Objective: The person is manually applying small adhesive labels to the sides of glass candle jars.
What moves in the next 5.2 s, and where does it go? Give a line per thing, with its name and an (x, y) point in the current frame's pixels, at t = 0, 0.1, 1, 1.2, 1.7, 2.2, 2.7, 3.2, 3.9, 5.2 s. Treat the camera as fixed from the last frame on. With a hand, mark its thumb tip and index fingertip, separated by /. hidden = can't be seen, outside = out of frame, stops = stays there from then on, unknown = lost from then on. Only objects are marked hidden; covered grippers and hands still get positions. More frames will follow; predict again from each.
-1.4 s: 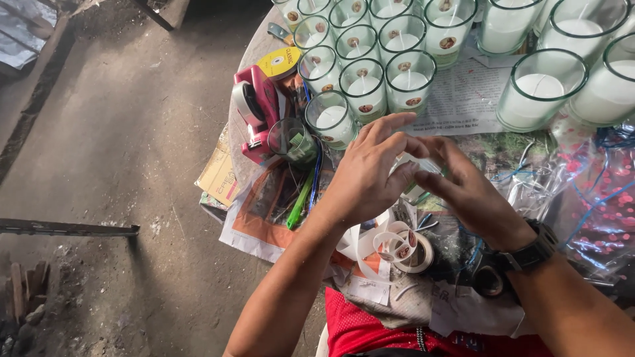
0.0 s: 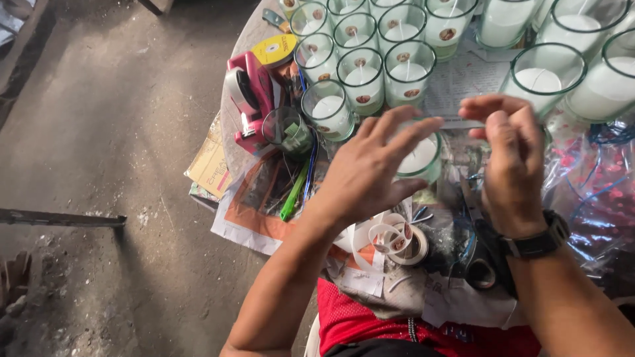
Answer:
glass jar with white candle: (418, 159) (418, 159) (418, 159) (418, 159) (418, 159) (418, 159) (418, 159) (418, 159) (418, 159) (434, 158)
label roll with white backing strip: (404, 242) (404, 242) (395, 245) (394, 244) (399, 241) (398, 246) (388, 232) (399, 244) stops
small round brown sticker: hidden hidden hidden hidden hidden hidden hidden (393, 206) hidden (429, 157)
left hand: (427, 190)/(439, 119) (420, 193)/(442, 133) (367, 255)/(358, 257) (351, 241)/(347, 246) (356, 226)/(344, 230) (373, 236)/(366, 230) (338, 234)/(336, 208) (357, 200)/(349, 176) (376, 208)/(382, 211) (418, 156)/(416, 156)
right hand: (497, 117)/(480, 107) (494, 122)/(487, 106) (389, 260)/(373, 249) (387, 248)/(379, 242) (383, 232)/(383, 230) (380, 237)/(381, 235) (374, 245)/(359, 222) (402, 203)/(402, 220) (409, 198)/(447, 109) (472, 143)/(444, 117)

